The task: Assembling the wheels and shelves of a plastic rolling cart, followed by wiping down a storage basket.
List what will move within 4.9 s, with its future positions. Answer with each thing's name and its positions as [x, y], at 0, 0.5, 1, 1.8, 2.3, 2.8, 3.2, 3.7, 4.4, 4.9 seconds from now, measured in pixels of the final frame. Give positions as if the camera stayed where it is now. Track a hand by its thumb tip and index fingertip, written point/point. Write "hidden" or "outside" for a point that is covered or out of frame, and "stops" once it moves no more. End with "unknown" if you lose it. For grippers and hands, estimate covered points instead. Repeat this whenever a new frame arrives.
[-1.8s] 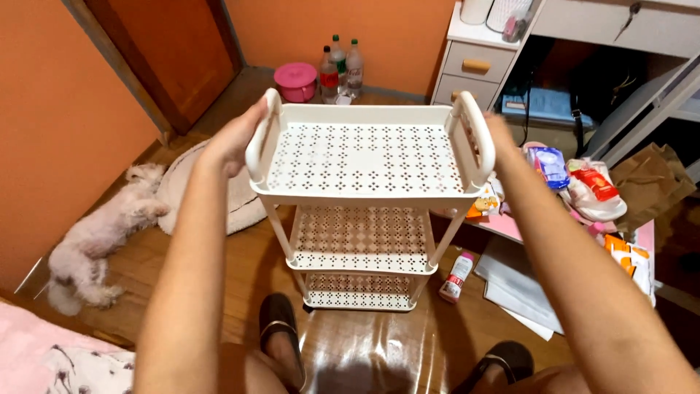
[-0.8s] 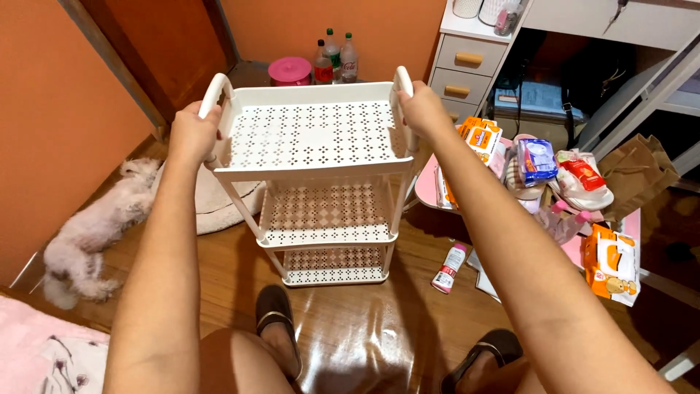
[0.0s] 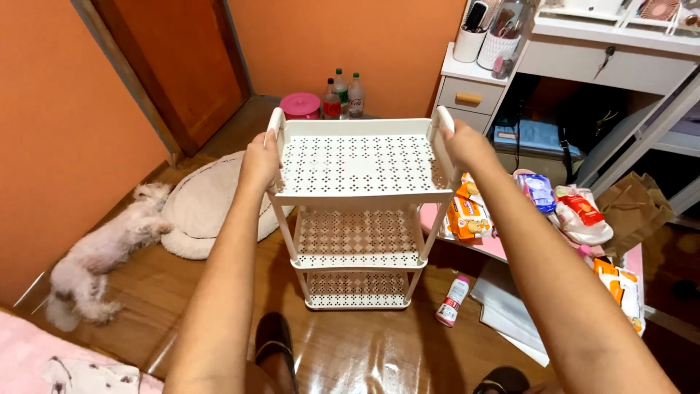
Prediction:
white three-tier rolling cart: [359, 202] [355, 201] [353, 200] [368, 210] [368, 210] [368, 210] [368, 210] [368, 210] [344, 198] [343, 199]
left hand: [271, 127]/[272, 133] [273, 158]/[242, 147] [277, 172]/[265, 160] [461, 225]/[449, 195] [516, 246]/[507, 237] [487, 233]/[469, 215] [468, 228]/[460, 210] [314, 155]/[283, 130] [270, 183]/[259, 175] [269, 179]/[258, 171]
right hand: [443, 127]/[452, 130] [416, 159]/[428, 127] [396, 209]/[390, 174] [470, 193]/[448, 179] [485, 219]/[452, 213] [469, 226]/[450, 236] [452, 236]/[458, 219] [466, 167]/[490, 138] [430, 161]/[442, 146] [428, 158]/[440, 145]

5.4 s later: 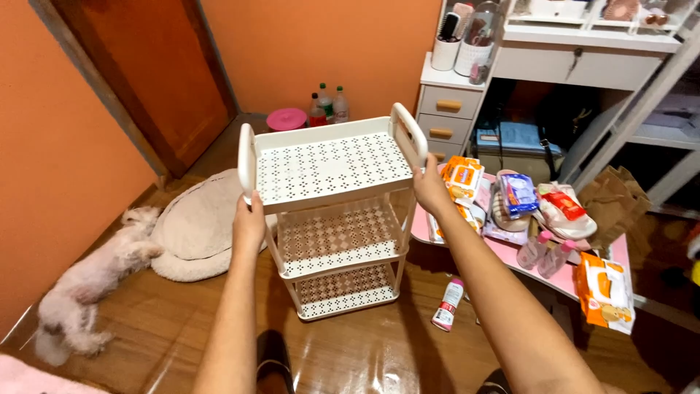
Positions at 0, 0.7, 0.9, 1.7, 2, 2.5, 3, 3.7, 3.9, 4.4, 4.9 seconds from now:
white three-tier rolling cart: [334, 208] [333, 209] [332, 209] [318, 211] stops
orange and white wet wipes pack: [605, 292] [605, 292] [605, 292] [605, 292] [605, 292] [617, 307] [609, 302] [617, 271] [595, 268] [584, 248] [604, 240]
left hand: [257, 192]/[255, 192] [252, 189]/[251, 189] [255, 190]/[255, 192] [475, 177]/[473, 143] [602, 247]/[603, 224] [594, 279]/[591, 267] [566, 259]/[565, 250] [583, 276]/[563, 257] [582, 275]/[555, 251] [548, 241]/[542, 240] [573, 253]/[563, 235]
right hand: [414, 165]/[424, 152] [411, 167]/[422, 154] [410, 169]/[421, 157] [618, 182]/[574, 185] outside [640, 305]/[636, 303] [621, 302]/[622, 305] [636, 265]/[641, 265] [608, 267]/[608, 268] [597, 277]/[583, 257] [596, 269]/[590, 261]

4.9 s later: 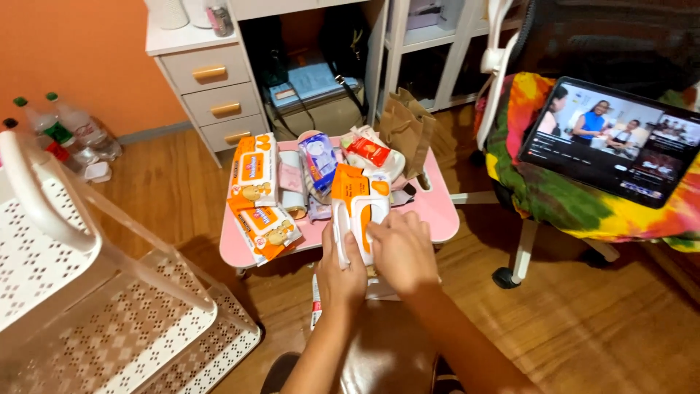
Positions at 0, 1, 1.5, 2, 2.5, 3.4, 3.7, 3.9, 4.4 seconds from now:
orange and white wet wipes pack: [361, 213] [352, 223] [362, 230] [379, 241] [371, 248] [430, 205] stops
white wet wipe: hidden hidden [370, 220] [385, 215] [467, 177] [514, 202] [476, 202] [465, 227] [522, 339]
left hand: [348, 234]/[337, 213] [342, 240]/[330, 212] [344, 236]/[325, 205] [366, 260]/[347, 207] [359, 266]/[352, 218] [431, 189]/[420, 171] [437, 194]/[448, 190] [465, 227]/[470, 218] [454, 254]/[465, 273]
right hand: [376, 239]/[370, 231] [364, 237]/[364, 233] [391, 209]/[380, 212] [408, 193]/[392, 191] [514, 145]/[497, 142] [546, 183]/[539, 172] [514, 184]/[505, 173] [486, 189]/[476, 183] [581, 255]/[535, 244]

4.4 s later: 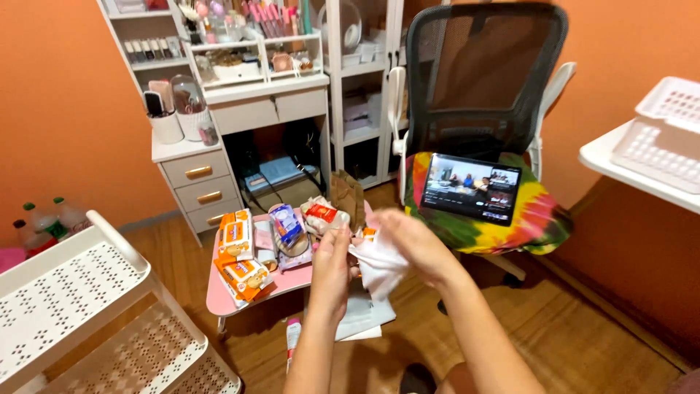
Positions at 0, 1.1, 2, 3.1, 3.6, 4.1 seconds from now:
white wet wipe: [380, 263] [501, 202] outside outside [474, 174] [262, 336]
white perforated storage basket: [665, 137] [665, 137] [665, 137] [629, 126] [376, 191] [298, 219]
left hand: [344, 228]/[353, 239] [456, 170]/[456, 175] outside [570, 156]/[567, 159] [331, 257]/[326, 248] [227, 313]/[227, 295]
right hand: [387, 214]/[376, 217] [584, 190]/[573, 182] outside outside [503, 173]/[482, 143] [212, 295]/[210, 284]

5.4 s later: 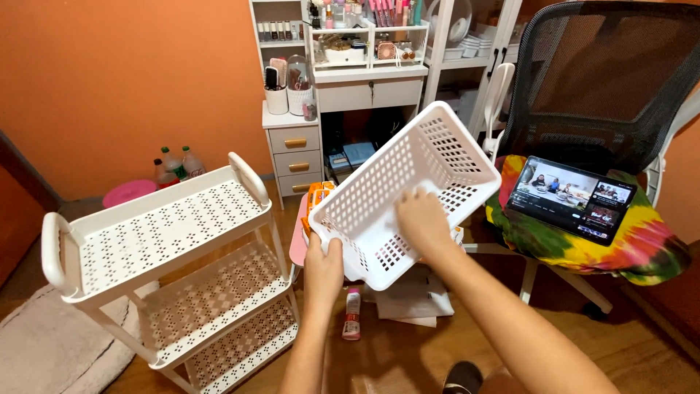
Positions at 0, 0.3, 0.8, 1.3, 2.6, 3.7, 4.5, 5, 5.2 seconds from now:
white wet wipe: [421, 190] [368, 209] [411, 168] [441, 187] hidden [357, 242] [370, 190] [352, 238] [351, 251]
white perforated storage basket: [402, 195] [407, 201] [406, 209] [403, 208] [385, 192] [403, 182] [393, 178] [390, 174] [382, 173]
left hand: [336, 240]/[336, 235] [345, 238]/[346, 230] [344, 241]/[344, 234] [341, 240]/[338, 223] [327, 234]/[320, 212] [329, 228]/[317, 205] [325, 224]/[301, 192] [322, 223]/[301, 193] [321, 223]/[293, 193]
right hand: [405, 217]/[407, 211] [357, 207]/[358, 203] [408, 186]/[412, 184] [425, 211]/[431, 207] [395, 215]/[395, 214] [365, 240]/[363, 239] [370, 196]/[365, 189] [353, 233]/[350, 231] [367, 258]/[367, 259]

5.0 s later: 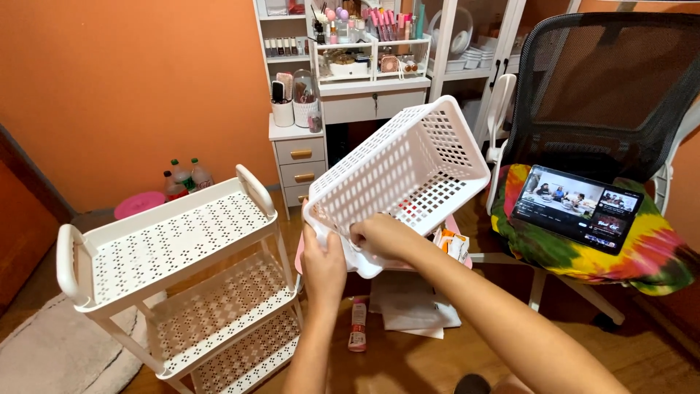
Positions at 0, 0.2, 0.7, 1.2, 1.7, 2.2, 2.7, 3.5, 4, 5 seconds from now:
white wet wipe: [359, 250] [359, 262] [353, 246] [354, 259] [392, 194] [346, 239] [365, 234] [353, 232] [419, 235] [347, 235]
white perforated storage basket: [396, 186] [388, 185] [401, 188] [395, 203] [390, 193] [397, 201] [413, 203] [412, 203] [407, 214] [387, 224]
left hand: [330, 235]/[310, 205] [329, 235]/[302, 205] [333, 232]/[322, 213] [329, 235]/[314, 208] [322, 220]/[312, 196] [327, 221]/[316, 198] [333, 216]/[324, 191] [331, 199]/[317, 174] [344, 187]/[337, 157] [320, 187]/[317, 165]
right hand: [361, 245]/[357, 242] [375, 269]/[374, 270] [359, 238]/[351, 231] [359, 259]/[359, 255] [390, 198]/[389, 196] [346, 234]/[343, 233] [377, 245]/[378, 241] [370, 243]/[364, 244] [418, 238]/[417, 229] [354, 251]/[352, 249]

